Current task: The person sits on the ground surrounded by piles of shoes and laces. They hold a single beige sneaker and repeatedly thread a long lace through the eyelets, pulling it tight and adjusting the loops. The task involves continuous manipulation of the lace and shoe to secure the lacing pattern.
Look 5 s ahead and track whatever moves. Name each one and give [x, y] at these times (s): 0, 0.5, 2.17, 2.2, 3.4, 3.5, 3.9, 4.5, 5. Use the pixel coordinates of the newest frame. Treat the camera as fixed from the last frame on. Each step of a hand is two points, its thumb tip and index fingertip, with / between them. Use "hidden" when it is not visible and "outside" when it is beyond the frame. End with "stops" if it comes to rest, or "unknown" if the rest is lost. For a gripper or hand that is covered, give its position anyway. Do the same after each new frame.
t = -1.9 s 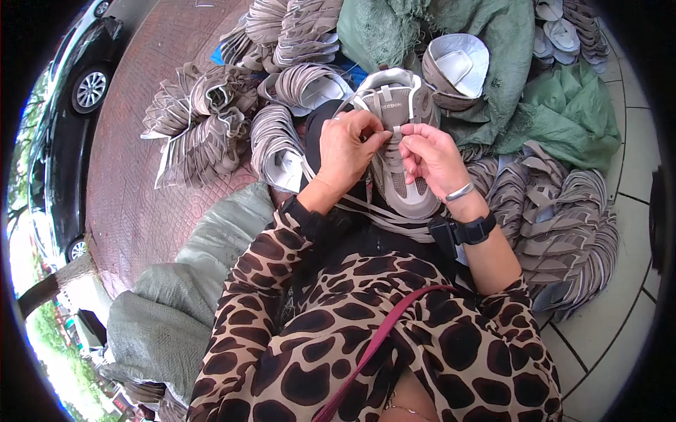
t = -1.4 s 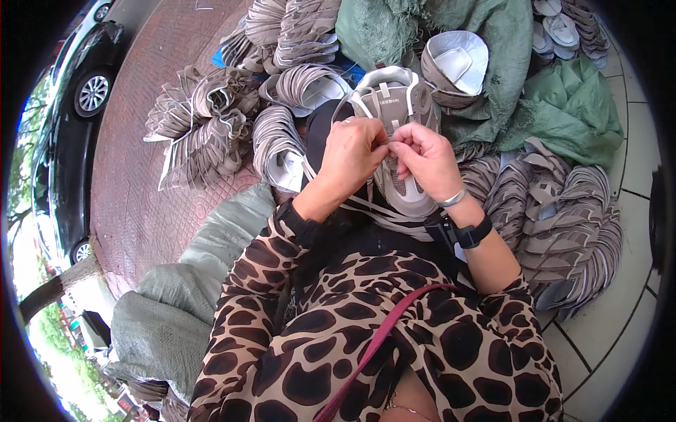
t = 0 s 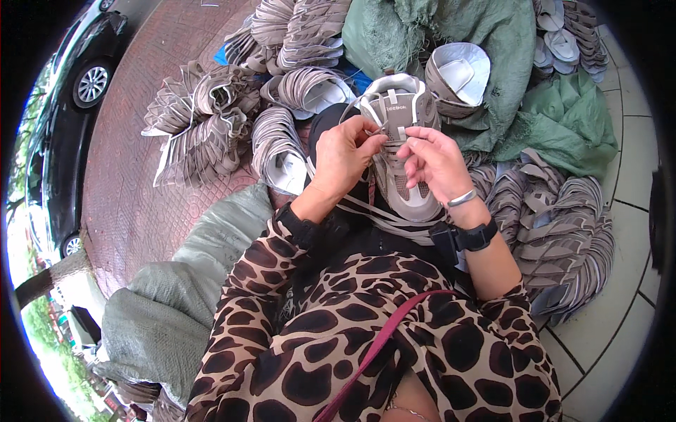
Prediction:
long beige shoelace: [393, 148] [394, 145] [394, 145] [394, 145] [405, 146] [404, 146] [403, 149] [420, 133] [420, 139]
left hand: [381, 139]/[373, 135] [386, 140]/[381, 137] [384, 140]/[382, 135] [384, 139]/[383, 135] [398, 131]/[394, 126] [398, 131]/[392, 124] [397, 126]/[397, 119] [326, 122]/[319, 98] [380, 132]/[385, 120]
right hand: [411, 138]/[404, 133] [417, 135]/[408, 134] [407, 139]/[402, 136] [405, 140]/[401, 137] [419, 133]/[415, 122] [419, 134]/[417, 125] [415, 132]/[417, 127] [592, 164]/[594, 152] [557, 183]/[561, 174]

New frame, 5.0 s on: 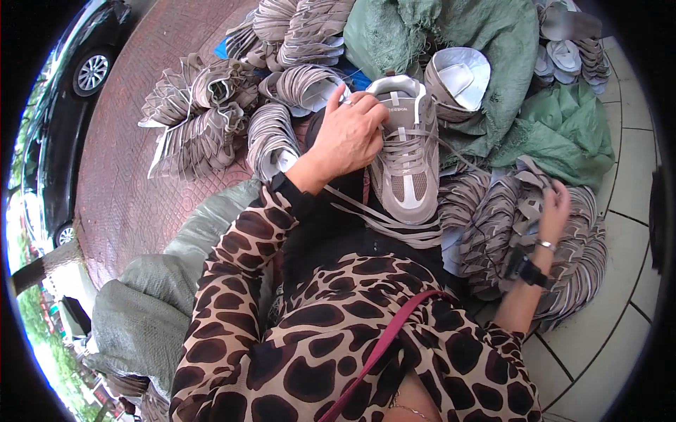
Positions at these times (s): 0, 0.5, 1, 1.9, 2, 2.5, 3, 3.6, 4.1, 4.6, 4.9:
long beige shoelace: [416, 141] [408, 141] [405, 143] [399, 142] [397, 143] [403, 143] [406, 142] [406, 142] [404, 141] [400, 142] [391, 133]
left hand: [376, 133]/[382, 121] [381, 142]/[376, 132] [387, 138]/[385, 134] [374, 127]/[372, 128] [375, 122]/[372, 123] [384, 140]/[371, 122] [402, 114]/[399, 102] [415, 102]/[423, 91] [417, 94]/[422, 89] [375, 110]/[375, 106] [360, 122]/[342, 128]
right hand: [551, 191]/[556, 182] [428, 141]/[432, 133] [422, 134]/[423, 129] [420, 128]/[419, 125] [433, 116]/[425, 102] [415, 107]/[419, 108] [436, 101]/[432, 103] [441, 108]/[437, 106] [444, 112]/[438, 110] [426, 121]/[422, 114] [394, 138]/[381, 112]

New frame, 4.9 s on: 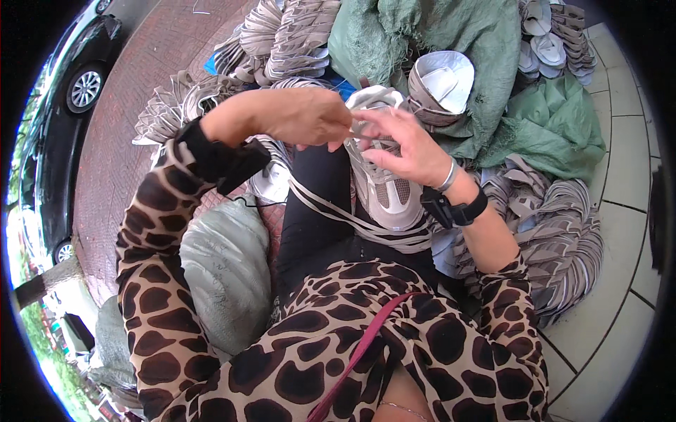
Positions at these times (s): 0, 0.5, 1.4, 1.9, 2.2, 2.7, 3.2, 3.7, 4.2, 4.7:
long beige shoelace: [372, 145] [376, 149] [382, 159] [385, 156] [384, 155] [382, 155] [381, 156] [375, 146] [360, 148] [374, 150]
left hand: [340, 136]/[324, 143] [254, 173]/[256, 189] [373, 167]/[368, 163] [367, 147]/[361, 146] [365, 146]/[358, 146] [365, 147]/[360, 144] [366, 148]/[359, 145] [300, 148]/[293, 147] [154, 229]/[148, 232] [220, 179]/[212, 166]
right hand: [376, 149]/[362, 124] [516, 121]/[491, 98] [388, 161]/[386, 159] [397, 135]/[398, 134] [388, 133]/[391, 131] [387, 134]/[387, 130] [383, 135]/[388, 129] [425, 142]/[434, 120] [413, 152]/[417, 144] [411, 138]/[410, 131]

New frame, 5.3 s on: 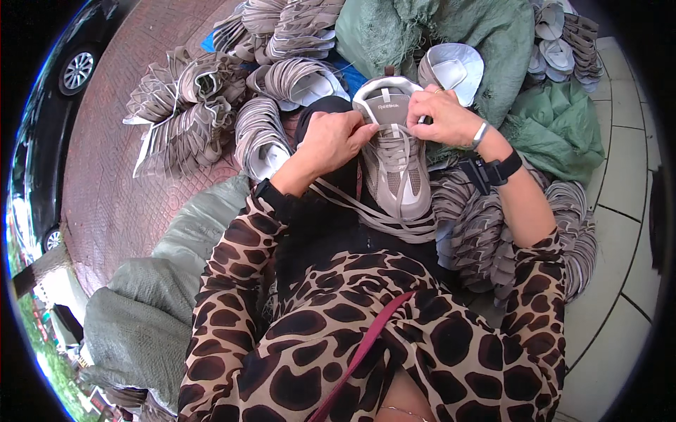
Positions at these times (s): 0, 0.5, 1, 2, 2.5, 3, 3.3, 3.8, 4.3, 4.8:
left hand: [373, 128]/[357, 134] [335, 158]/[331, 168] [222, 186]/[222, 195] [152, 195]/[153, 188] [300, 117]/[303, 109] [360, 136]/[356, 133] [361, 143]/[355, 142] [366, 135]/[361, 136] [370, 133]/[372, 123] [381, 44]/[380, 47]
right hand: [417, 130]/[418, 128] [407, 141]/[422, 131] [528, 120]/[523, 109] [585, 194]/[583, 185] [463, 130]/[461, 129] [425, 121]/[426, 118] [417, 120]/[412, 106] [418, 122]/[409, 103] [427, 128]/[417, 112] [400, 23]/[397, 32]

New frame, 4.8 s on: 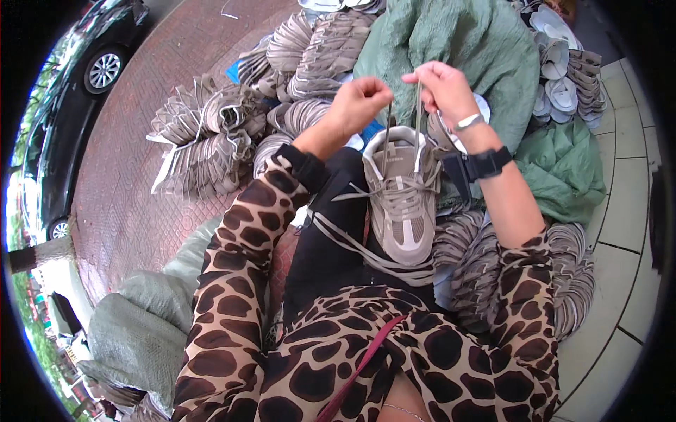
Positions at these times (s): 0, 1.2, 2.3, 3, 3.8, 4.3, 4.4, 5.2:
long beige shoelace: [401, 181] [401, 182] [404, 181] [410, 147] [404, 164] [405, 168] [406, 164] [407, 183]
left hand: [392, 101]/[391, 104] [384, 209]/[375, 197] [385, 200]/[382, 192] [407, 192]/[420, 185] [407, 260]/[422, 246] [404, 127]/[410, 120] [406, 108]/[419, 109] [242, 93]/[258, 82]
right hand: [411, 81]/[408, 90] [431, 78]/[416, 88] [429, 75]/[416, 87] [424, 63]/[409, 71] [427, 22]/[423, 33] outside/[382, 7] outside/[376, 14] [594, 147]/[593, 144]

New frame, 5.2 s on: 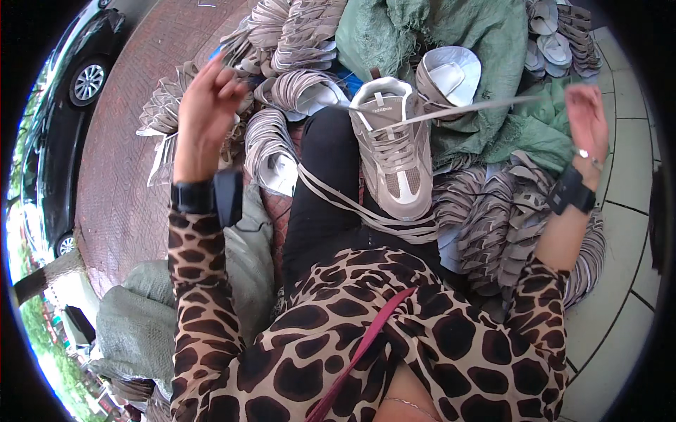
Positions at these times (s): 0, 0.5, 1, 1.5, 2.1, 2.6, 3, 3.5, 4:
long beige shoelace: [394, 130] [391, 139] [390, 138] [387, 140] [391, 141] stops
left hand: [216, 65]/[231, 52] [237, 143]/[246, 142] [345, 125]/[343, 129] [343, 127]/[347, 131] [359, 136]/[355, 136] [371, 131]/[364, 137] [372, 132]/[362, 136] [355, 132]/[348, 133] [368, 128]/[362, 125]
right hand: [593, 92]/[591, 88] [494, 128]/[486, 128] [423, 127]/[426, 133] [414, 123]/[421, 127] [415, 125]/[424, 124] [421, 121]/[412, 92] [423, 123]/[406, 99] stops

